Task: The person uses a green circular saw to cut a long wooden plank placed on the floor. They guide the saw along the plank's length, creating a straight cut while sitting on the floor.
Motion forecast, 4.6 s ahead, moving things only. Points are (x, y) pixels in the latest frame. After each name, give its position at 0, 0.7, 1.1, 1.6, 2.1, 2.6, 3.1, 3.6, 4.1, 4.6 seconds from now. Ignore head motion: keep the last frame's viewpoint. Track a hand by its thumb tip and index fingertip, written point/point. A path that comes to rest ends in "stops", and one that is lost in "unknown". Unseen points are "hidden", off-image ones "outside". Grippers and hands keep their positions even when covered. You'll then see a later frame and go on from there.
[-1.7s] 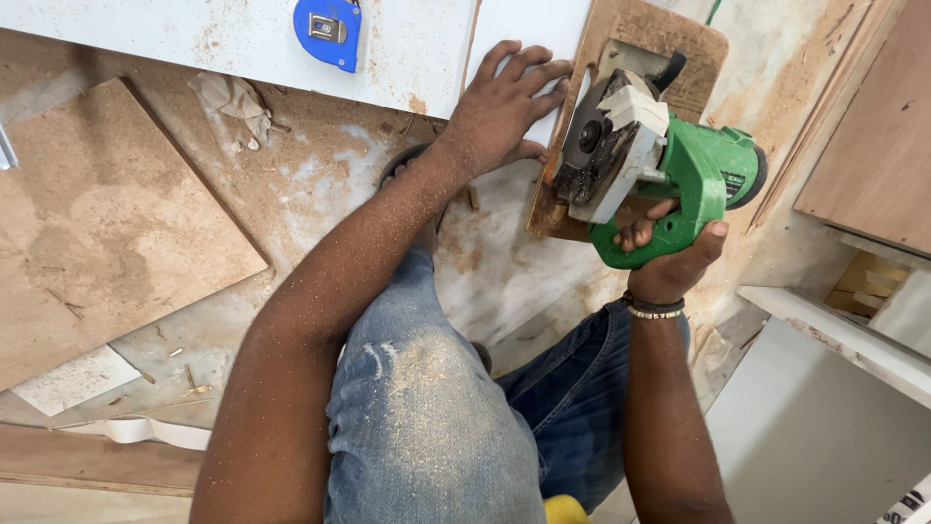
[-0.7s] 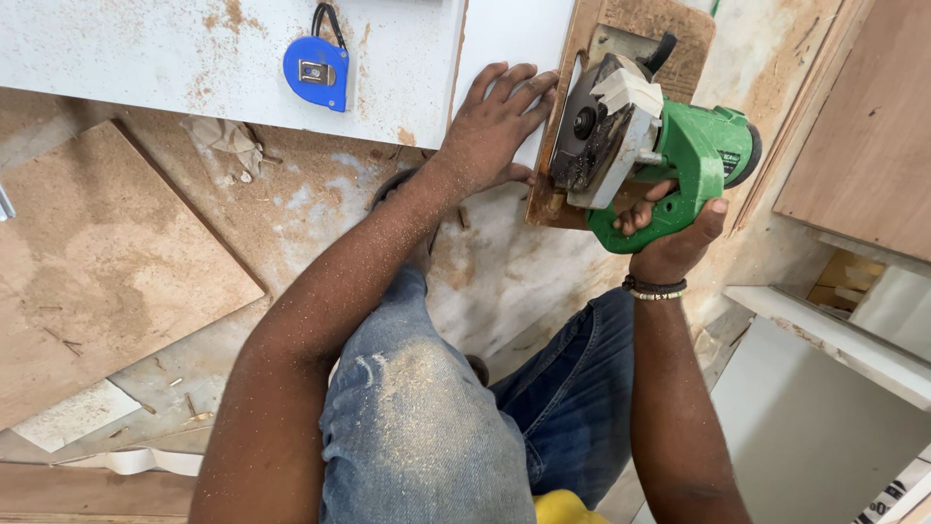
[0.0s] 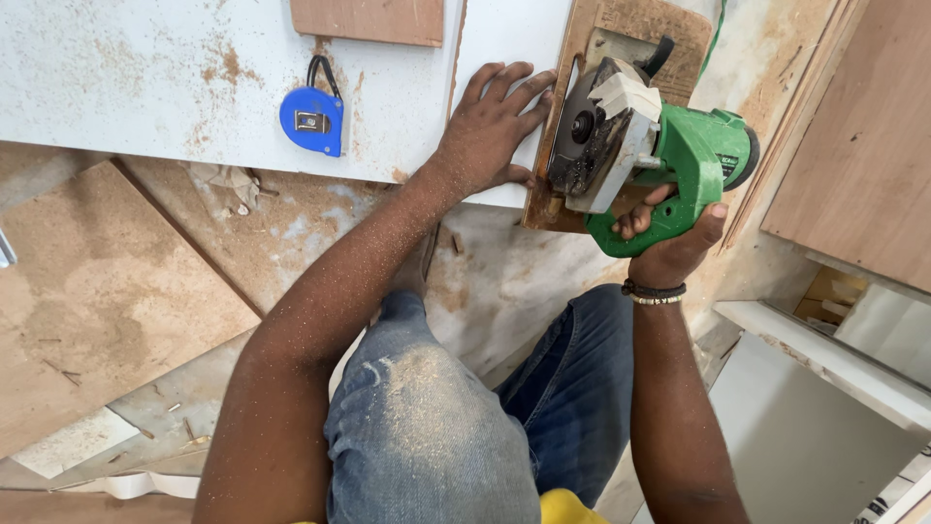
green circular saw: (646, 140) (661, 93) (678, 53) outside outside outside outside outside outside outside
left hand: (528, 190)/(546, 96) (538, 151)/(557, 50) (546, 117)/(569, 10) (558, 69)/outside (569, 20)/outside outside outside outside outside outside
right hand: (732, 213)/(658, 201) (746, 168)/(668, 162) (765, 124)/(682, 126) (801, 44)/(706, 61) outside outside outside outside outside outside

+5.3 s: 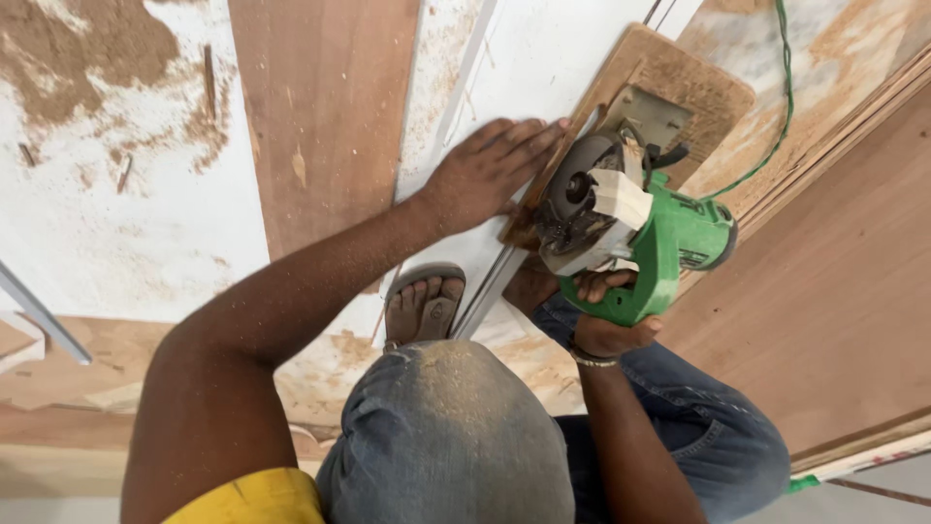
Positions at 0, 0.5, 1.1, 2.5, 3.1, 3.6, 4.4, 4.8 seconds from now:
green circular saw: (634, 204) (649, 184) (679, 144) (778, 39) outside outside outside outside
left hand: (509, 216)/(552, 140) (518, 205)/(562, 120) (538, 170)/(587, 73) (591, 69)/outside (619, 32)/outside outside outside outside
right hand: (662, 327)/(609, 280) (690, 313)/(630, 264) (732, 281)/(659, 236) (863, 179)/(758, 135) outside/(805, 89) outside/(876, 10) outside outside

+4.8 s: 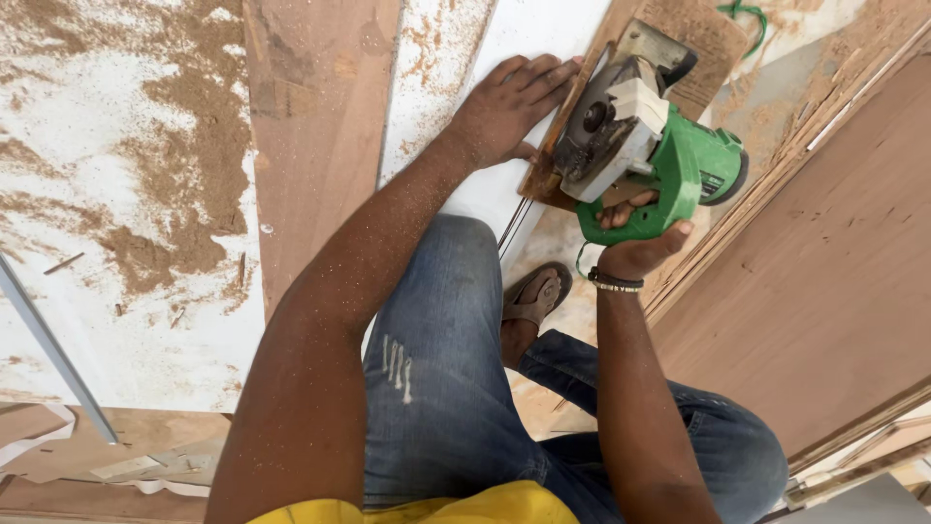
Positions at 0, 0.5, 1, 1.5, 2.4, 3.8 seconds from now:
green circular saw: (643, 134) (661, 98) (692, 51) (719, 17) outside outside
left hand: (529, 165)/(568, 78) (539, 130)/(587, 37) (553, 89)/outside (572, 59)/outside outside outside
right hand: (696, 228)/(639, 203) (729, 194)/(664, 169) (767, 148)/(693, 129) (803, 114)/(721, 94) (892, 6)/(787, 1) outside

